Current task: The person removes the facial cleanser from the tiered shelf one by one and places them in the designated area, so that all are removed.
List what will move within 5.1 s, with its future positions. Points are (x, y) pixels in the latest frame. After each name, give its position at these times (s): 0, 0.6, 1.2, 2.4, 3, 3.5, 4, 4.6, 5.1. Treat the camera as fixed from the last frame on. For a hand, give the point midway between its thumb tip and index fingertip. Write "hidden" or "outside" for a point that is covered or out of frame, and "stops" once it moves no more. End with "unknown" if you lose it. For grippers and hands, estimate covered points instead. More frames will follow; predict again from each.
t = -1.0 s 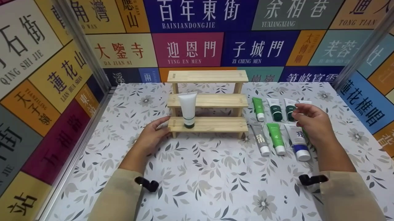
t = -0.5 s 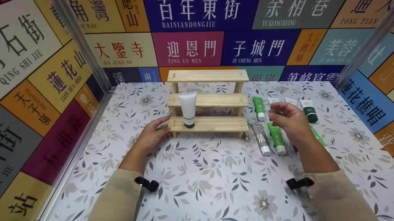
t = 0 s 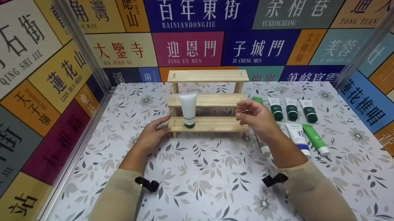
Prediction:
large white cleanser tube with dark green cap: (188, 109) (188, 109) (188, 109) (191, 110) (210, 110) (246, 110) (288, 115) (330, 121) (337, 132)
right hand: (241, 108) (215, 104) (204, 96) (201, 96) (221, 95) (260, 93) (306, 95) (345, 98) (346, 107)

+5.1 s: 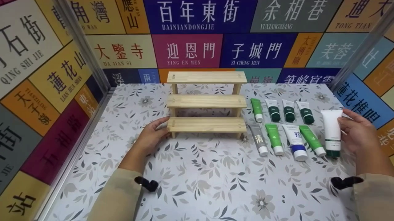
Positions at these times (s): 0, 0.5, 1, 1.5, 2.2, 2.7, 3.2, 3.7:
large white cleanser tube with dark green cap: (332, 133) (330, 141) (332, 142) stops
right hand: (341, 109) (335, 117) unknown

